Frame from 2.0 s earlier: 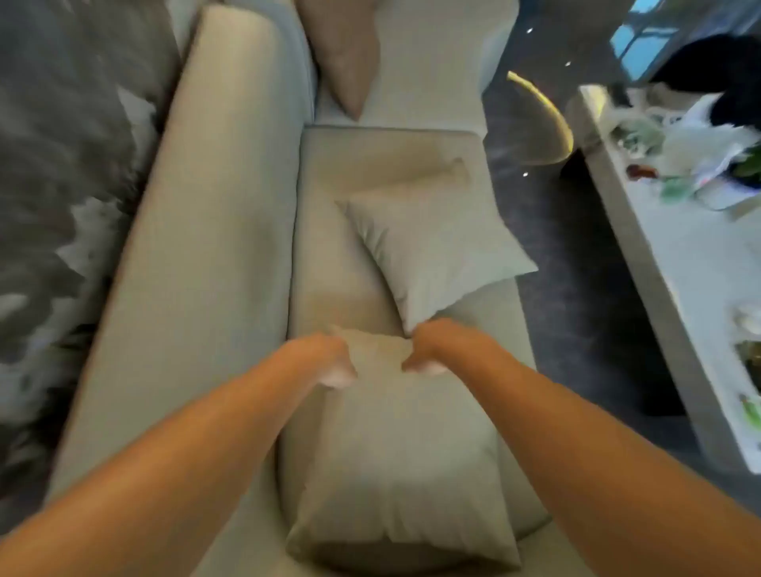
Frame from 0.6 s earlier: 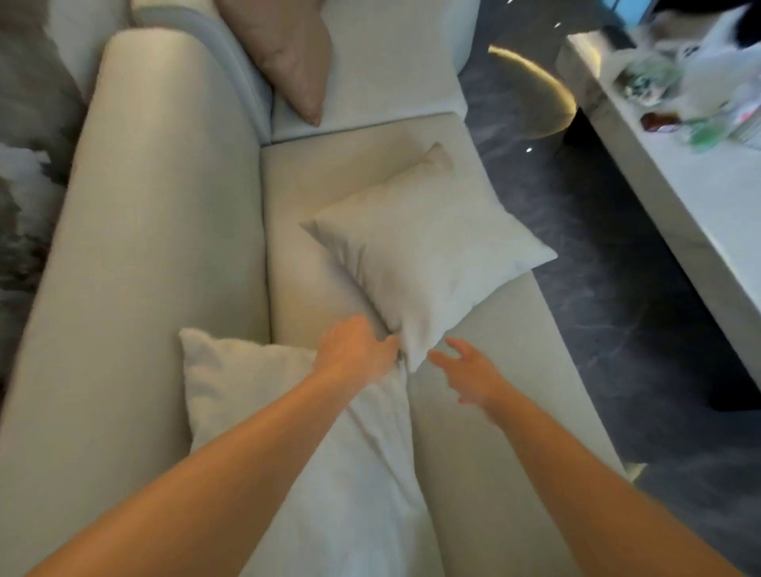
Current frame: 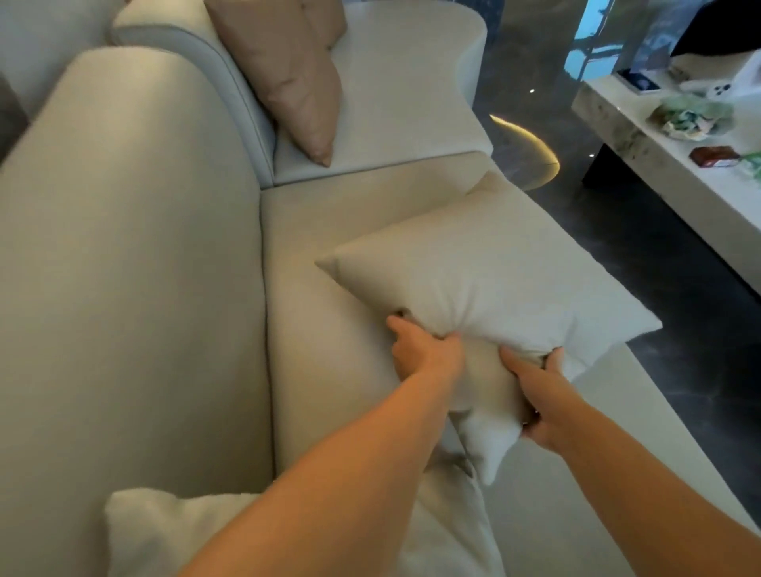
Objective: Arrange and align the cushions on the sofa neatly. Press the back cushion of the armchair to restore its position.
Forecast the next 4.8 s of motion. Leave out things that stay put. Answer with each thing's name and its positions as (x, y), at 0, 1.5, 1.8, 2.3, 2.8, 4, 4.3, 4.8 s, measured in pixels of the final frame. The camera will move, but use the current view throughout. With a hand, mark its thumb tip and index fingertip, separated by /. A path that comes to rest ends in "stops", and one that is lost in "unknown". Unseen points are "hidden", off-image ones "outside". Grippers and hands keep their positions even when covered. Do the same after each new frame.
light grey cushion: (416, 541) outside outside outside stops
light grey cushion: (493, 292) (292, 216) stops
left hand: (452, 330)/(392, 317) outside outside unknown
right hand: (498, 346)/(539, 342) outside outside unknown

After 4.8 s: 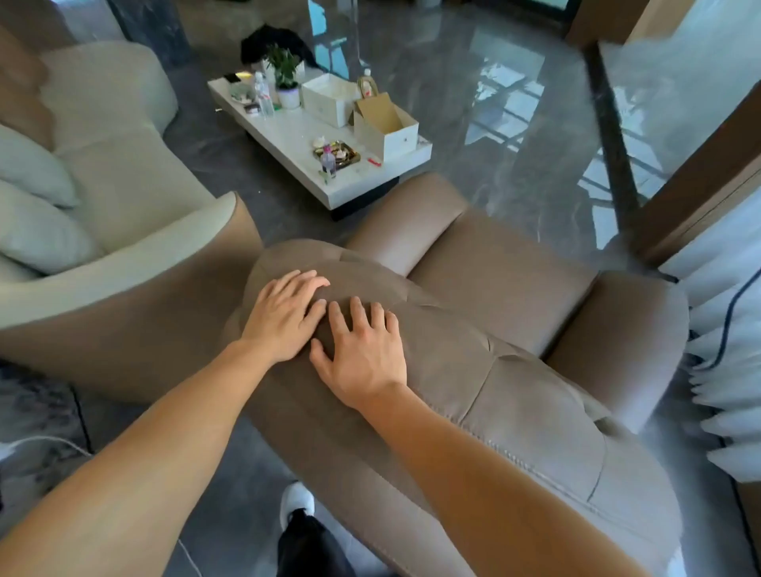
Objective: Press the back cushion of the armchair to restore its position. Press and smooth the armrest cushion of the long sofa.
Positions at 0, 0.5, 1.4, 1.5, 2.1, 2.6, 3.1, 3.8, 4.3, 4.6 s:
brown leather armchair: (464, 351) (515, 385) (653, 425) (656, 428) (736, 397) (728, 401) (462, 305) (462, 305) (462, 305) hidden
left hand: (319, 299)/(324, 283) (396, 372)/(388, 353) (681, 492)/(614, 446) (711, 504)/(640, 446) outside outside outside (188, 405)/(183, 422) (104, 277)/(104, 281) (69, 254)/(67, 259)
right hand: (316, 338)/(339, 307) (416, 420)/(418, 370) (718, 459)/(683, 414) (746, 440)/(722, 408) outside outside (579, 552)/(569, 540) (267, 355)/(272, 354) (162, 240)/(159, 236) (117, 237)/(122, 225)

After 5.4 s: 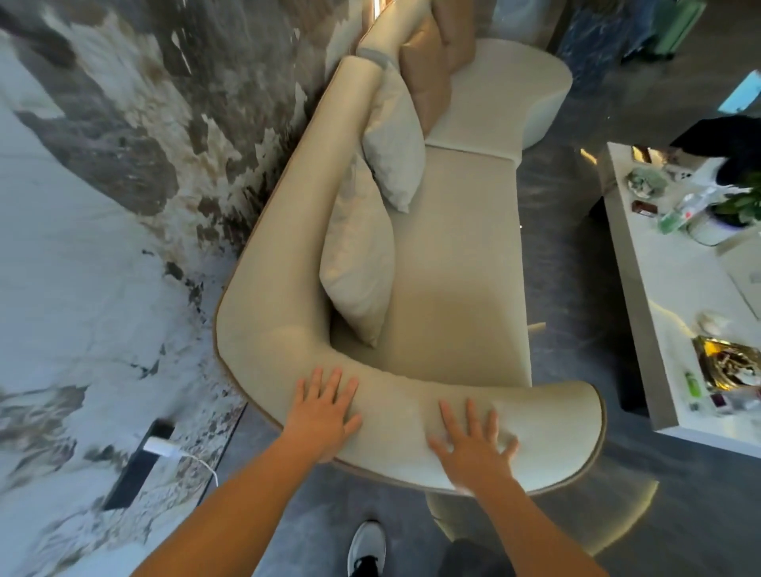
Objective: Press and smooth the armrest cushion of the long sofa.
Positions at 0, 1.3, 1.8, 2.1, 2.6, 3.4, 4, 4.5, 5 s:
left hand: (363, 409)/(352, 372) (374, 409)/(361, 373) (375, 416)/(372, 381) (340, 421)/(339, 390) (315, 403)/(310, 387) (335, 415)/(326, 397) (345, 440)/(332, 396) (357, 399)/(351, 367) (357, 401)/(356, 368)
right hand: (431, 431)/(445, 396) (428, 427)/(442, 386) (423, 408)/(442, 398) (390, 411)/(414, 408) (351, 428)/(375, 401) (356, 450)/(381, 417) (370, 475)/(401, 430) (376, 429)/(399, 392) (378, 425)/(401, 389)

